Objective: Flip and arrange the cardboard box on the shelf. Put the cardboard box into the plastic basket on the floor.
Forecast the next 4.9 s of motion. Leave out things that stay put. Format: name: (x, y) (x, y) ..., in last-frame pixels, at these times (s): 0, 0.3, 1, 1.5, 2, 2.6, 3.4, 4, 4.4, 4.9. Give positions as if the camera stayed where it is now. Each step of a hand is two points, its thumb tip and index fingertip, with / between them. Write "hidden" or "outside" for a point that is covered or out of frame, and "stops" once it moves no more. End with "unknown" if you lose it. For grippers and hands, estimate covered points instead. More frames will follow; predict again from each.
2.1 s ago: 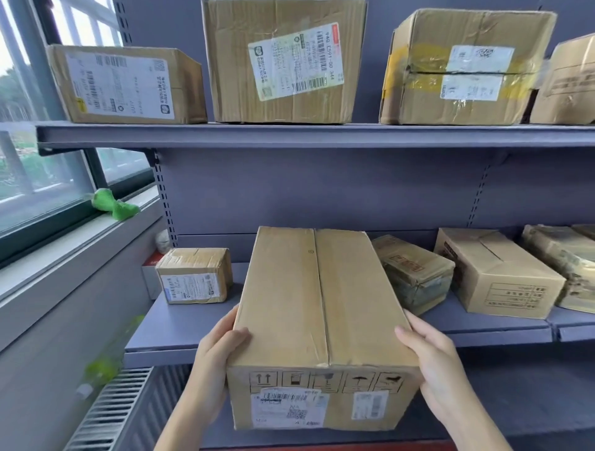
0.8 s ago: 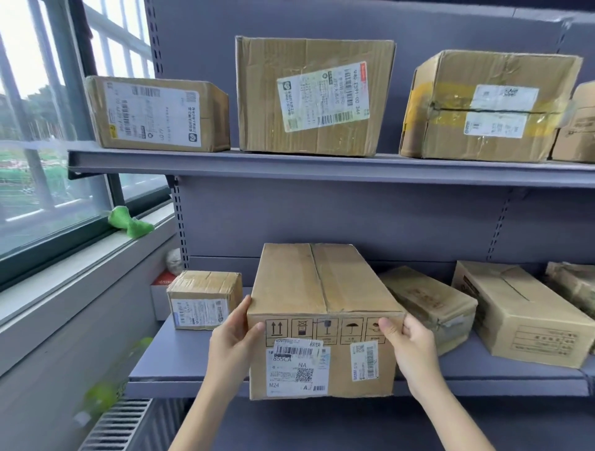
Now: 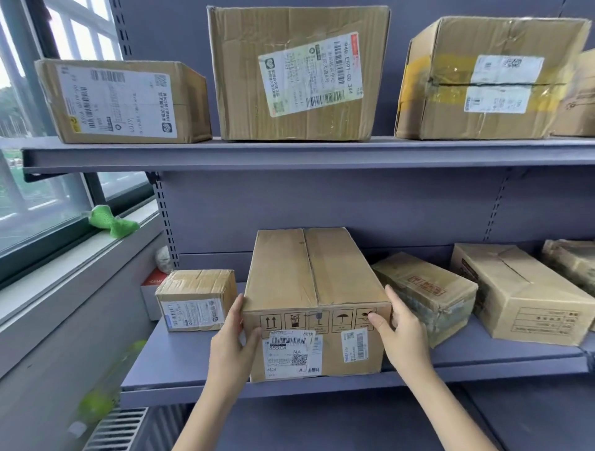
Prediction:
large PICO cardboard box: (314, 304) (315, 304) (284, 303) stops
small taped cardboard box with red stamp: (431, 296) (431, 296) (431, 296) (431, 296) (429, 293) (486, 308) (471, 311) (454, 307) (504, 307) (567, 355)
left hand: (258, 331)/(243, 294) (269, 386)/(252, 345) (389, 420)/(344, 378) (461, 389)/(423, 348) (448, 325)/(413, 301) (461, 291)/(439, 262) (473, 315)/(461, 259) (474, 294)/(450, 276) (479, 312)/(446, 280) (530, 362)/(499, 327)
right hand: (369, 316)/(384, 285) (368, 365)/(381, 334) (477, 402)/(479, 367) (485, 355)/(487, 327) (462, 307)/(468, 289) (520, 294)/(515, 253) (477, 356)/(477, 337) (472, 363)/(470, 349) (535, 331)/(554, 308) outside

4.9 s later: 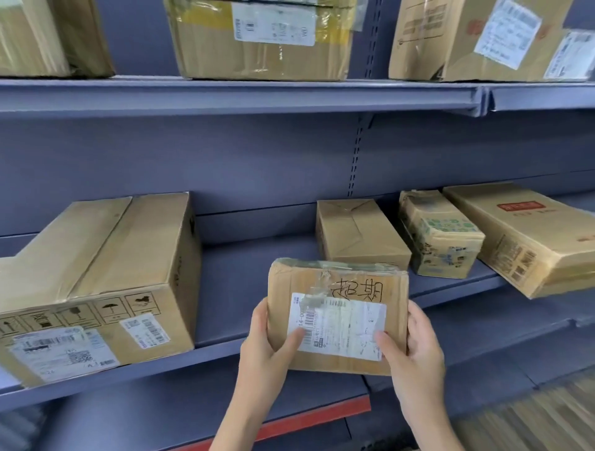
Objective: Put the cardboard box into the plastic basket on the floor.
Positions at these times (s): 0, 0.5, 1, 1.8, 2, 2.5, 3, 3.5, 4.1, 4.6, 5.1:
small taped cardboard box with red stamp: (337, 316) (460, 396) (466, 438) (512, 421) (510, 431) outside outside outside outside outside outside
left hand: (301, 329)/(282, 296) (451, 428)/(413, 392) outside/(412, 430) (493, 423)/(471, 393) (489, 418)/(447, 398) outside outside outside outside outside (454, 432)/(427, 406)
right hand: (372, 335)/(390, 298) (524, 414)/(521, 368) (532, 450)/(516, 402) (558, 416)/(568, 421) (554, 436)/(567, 442) outside outside outside outside outside (482, 426)/(470, 401)

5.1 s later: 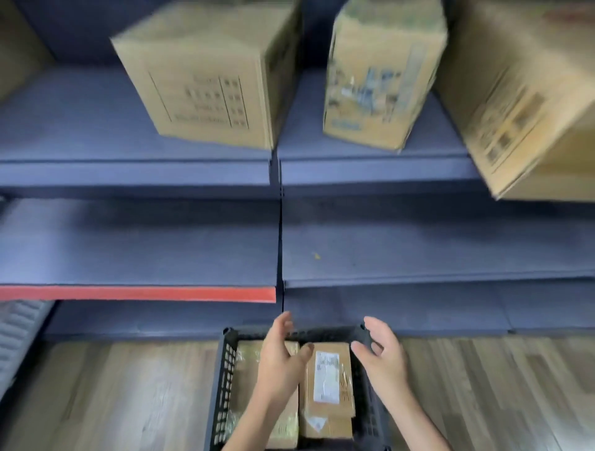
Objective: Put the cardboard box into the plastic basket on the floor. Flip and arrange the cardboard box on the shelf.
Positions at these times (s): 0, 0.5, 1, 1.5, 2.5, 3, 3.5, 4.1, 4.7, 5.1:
cardboard box with printed table and BoBo lettering: (212, 74) (212, 74) (212, 74) (205, 55) (69, 29) (88, 45) (1, 33) (42, 97) (144, 136) (156, 136)
left hand: (309, 344)/(295, 310) (300, 244)/(279, 192) (170, 100)/(144, 52) (147, 102)/(125, 51) outside outside outside outside (10, 136)/outside (34, 116)/outside
right hand: (355, 348)/(358, 319) (357, 252)/(366, 207) (254, 129)/(270, 90) (233, 105)/(271, 42) outside (97, 77)/(175, 79) (93, 160)/(149, 131) (107, 88)/outside (202, 99)/(251, 41) (207, 88)/(252, 45)

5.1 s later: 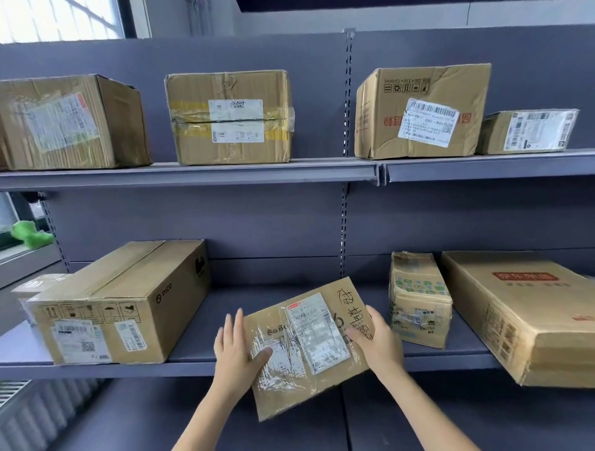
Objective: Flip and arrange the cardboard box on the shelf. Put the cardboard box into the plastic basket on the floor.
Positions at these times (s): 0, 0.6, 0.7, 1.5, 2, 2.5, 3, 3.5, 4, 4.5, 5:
cardboard box with printed table and BoBo lettering: (309, 347) (317, 364) (319, 370) outside outside outside outside outside outside outside hidden
left hand: (271, 344)/(237, 308) (271, 365)/(244, 319) (273, 372)/(251, 326) outside outside outside outside outside outside outside (368, 441)/(348, 378)
right hand: (347, 328)/(362, 306) (332, 376)/(351, 368) (322, 386)/(333, 372) outside outside outside outside outside outside outside (399, 422)/(413, 387)

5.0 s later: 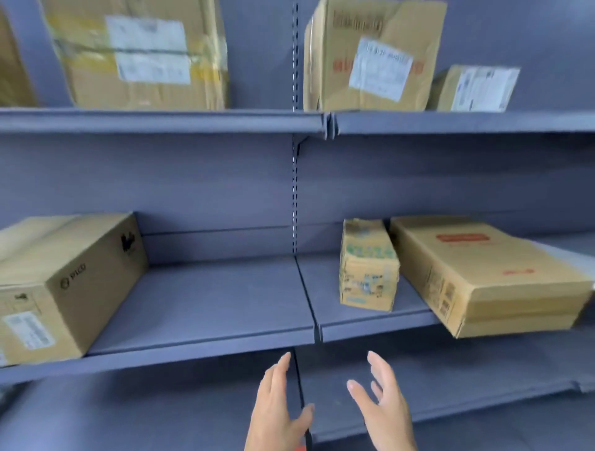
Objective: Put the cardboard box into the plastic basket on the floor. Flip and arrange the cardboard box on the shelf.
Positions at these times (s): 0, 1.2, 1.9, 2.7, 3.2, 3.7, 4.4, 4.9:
narrow cardboard box with green patterned tape: (368, 264) (365, 262) (329, 261) (266, 298) (248, 295) (229, 296) (230, 311) (236, 316)
left hand: (315, 411)/(296, 350) (364, 287)/(348, 271) (318, 230)/(311, 208) (246, 274)/(239, 217) (243, 271)/(224, 226) (176, 290)/(170, 259) (169, 314)/(140, 289) (183, 309)/(165, 293)
right hand: (347, 387)/(361, 351) (380, 278)/(395, 260) (360, 231)/(358, 206) (265, 244)/(275, 230) (292, 329)/(308, 318) (284, 317)/(292, 287) (288, 299)/(300, 264) (287, 315)/(302, 282)

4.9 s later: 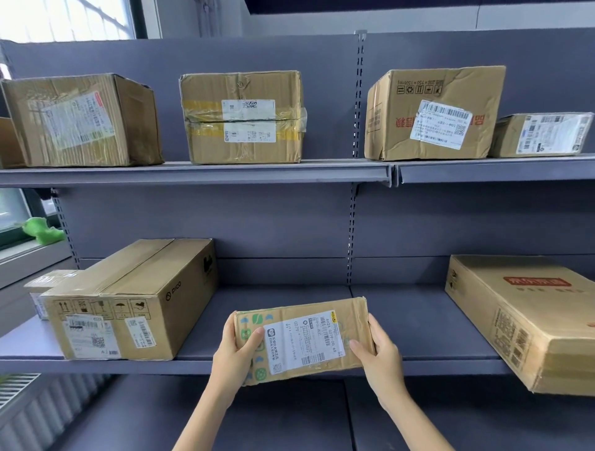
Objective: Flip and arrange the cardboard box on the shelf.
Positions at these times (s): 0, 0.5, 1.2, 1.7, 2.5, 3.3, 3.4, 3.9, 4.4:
narrow cardboard box with green patterned tape: (302, 340) (294, 333) (289, 376) (273, 330) (277, 315) (277, 299) (275, 299) (282, 300) (282, 300)
left hand: (261, 329)/(245, 312) (254, 328)/(230, 307) (273, 385)/(261, 374) (258, 322)/(254, 318) (264, 302)/(263, 291) (262, 286)/(249, 272) (260, 296)/(248, 278) (324, 350)/(291, 320) (460, 367)/(418, 324)
right hand: (348, 345)/(362, 314) (338, 330)/(367, 324) (302, 378)/(304, 361) (282, 344)/(281, 316) (272, 328)/(297, 286) (284, 322)/(310, 296) (293, 328)/(315, 299) (369, 352)/(376, 306) (486, 367)/(481, 320)

